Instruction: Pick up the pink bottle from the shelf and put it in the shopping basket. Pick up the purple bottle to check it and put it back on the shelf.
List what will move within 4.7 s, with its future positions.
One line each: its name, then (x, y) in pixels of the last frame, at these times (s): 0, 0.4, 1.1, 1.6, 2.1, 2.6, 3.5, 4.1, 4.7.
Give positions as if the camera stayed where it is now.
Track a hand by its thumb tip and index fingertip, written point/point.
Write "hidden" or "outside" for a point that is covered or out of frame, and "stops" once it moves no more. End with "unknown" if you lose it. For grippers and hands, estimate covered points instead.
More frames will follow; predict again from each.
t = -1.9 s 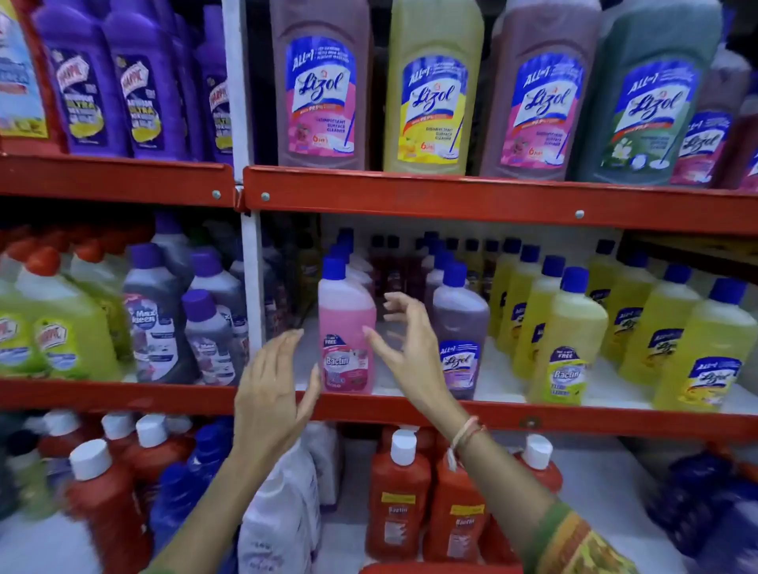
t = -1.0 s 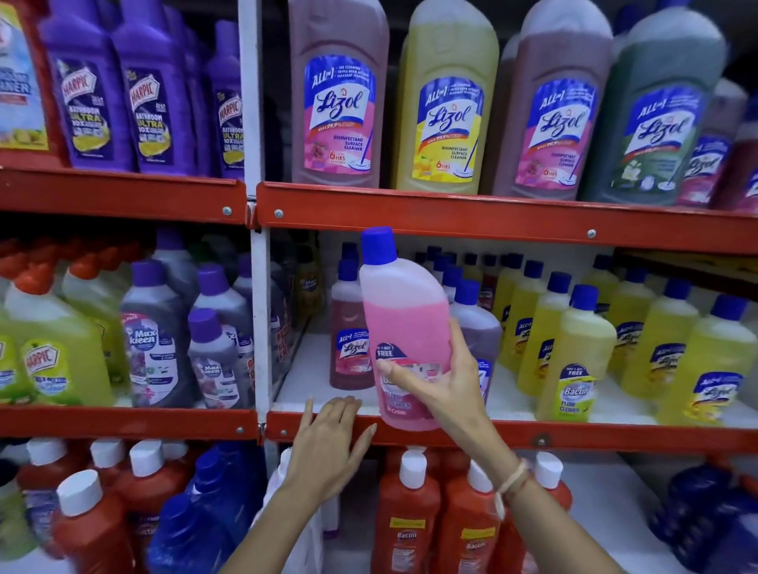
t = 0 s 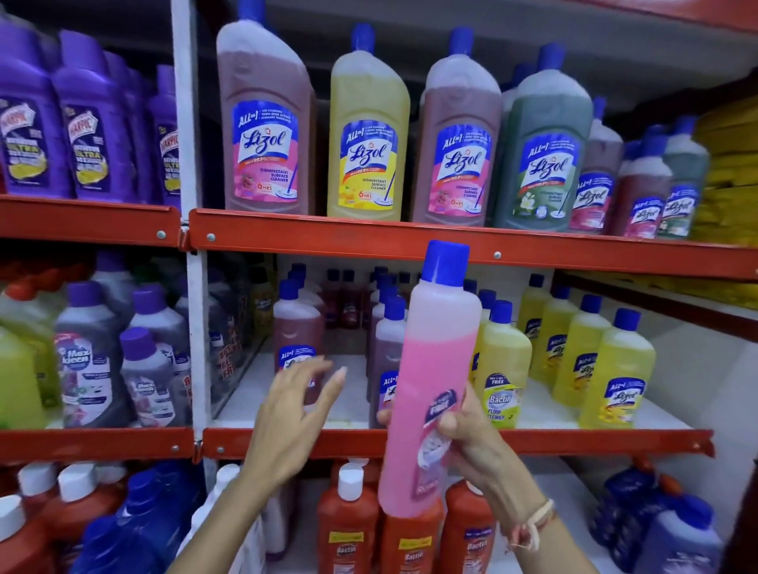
pink floor cleaner bottle: (429, 385) (414, 408) outside outside outside hidden hidden hidden hidden
purple Lizol bottle: (387, 363) (387, 363) (387, 363) (387, 363) (387, 363) (387, 363) (404, 348) (424, 373) (426, 397)
left hand: (339, 374)/(338, 365) (441, 413)/(416, 349) outside outside outside (359, 450)/(359, 429) (361, 446)/(338, 423) (359, 444)/(334, 434) (357, 443)/(334, 438)
right hand: (422, 419)/(389, 379) (390, 476)/(405, 413) outside outside outside (418, 430)/(427, 415) (386, 376)/(417, 357) (391, 405)/(423, 363) (426, 404)/(380, 390)

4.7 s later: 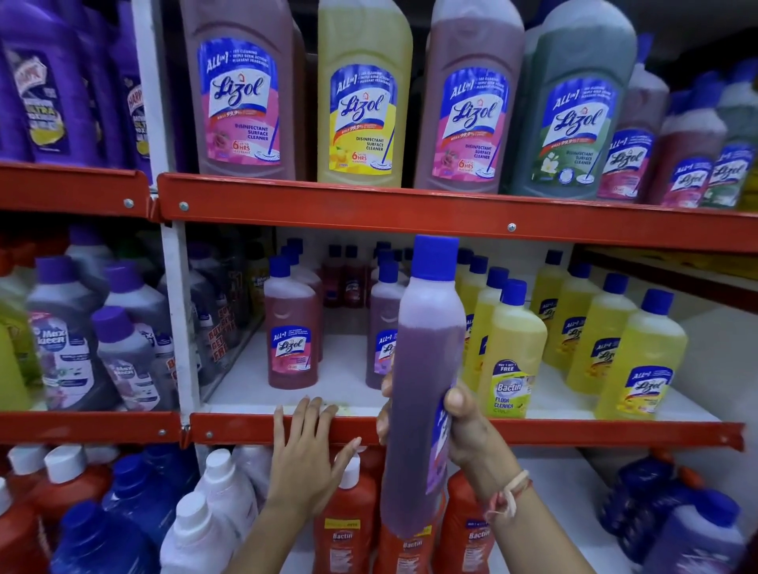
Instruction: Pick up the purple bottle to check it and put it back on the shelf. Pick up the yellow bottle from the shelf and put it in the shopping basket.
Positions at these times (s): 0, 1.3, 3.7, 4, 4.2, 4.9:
purple Lizol bottle: (423, 391) (397, 351) stops
yellow Bactin floor cleaner bottle: (510, 353) (510, 353) hidden (625, 418) (590, 409) outside
left hand: (352, 431)/(329, 424) (355, 435)/(341, 408) (460, 445)/(457, 418) (500, 383)/(484, 368) (596, 370)/(565, 329) outside/(508, 551)
right hand: (421, 401)/(372, 380) (395, 378)/(412, 344) unknown

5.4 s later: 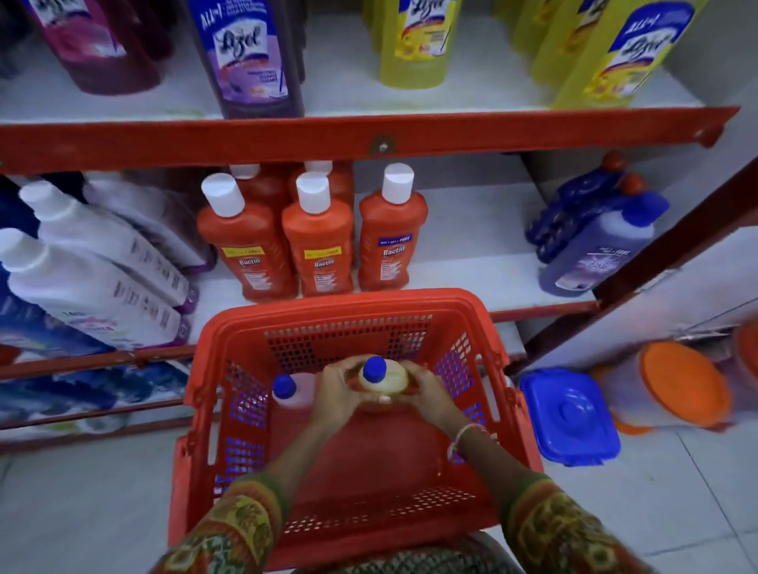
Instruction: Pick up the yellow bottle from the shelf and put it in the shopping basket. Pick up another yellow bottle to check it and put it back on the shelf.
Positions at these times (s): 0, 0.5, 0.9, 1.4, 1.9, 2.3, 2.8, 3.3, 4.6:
yellow Bactin floor cleaner bottle: (383, 379) (374, 393) (378, 398) hidden hidden hidden hidden hidden hidden
yellow Lizol bottle: (628, 50) (628, 50) (628, 50) (628, 50) (643, 1) outside outside outside outside
left hand: (388, 407)/(379, 366) (381, 419)/(369, 378) (381, 370)/(362, 313) (457, 91)/(447, 66) (446, 133)/(409, 110) (444, 143)/(406, 111) (444, 142)/(403, 118) (436, 149)/(402, 121) (429, 147)/(406, 109)
right hand: (385, 406)/(392, 377) (375, 415)/(387, 385) (417, 336)/(419, 296) (622, 47)/(712, 13) (627, 19)/outside outside outside outside outside

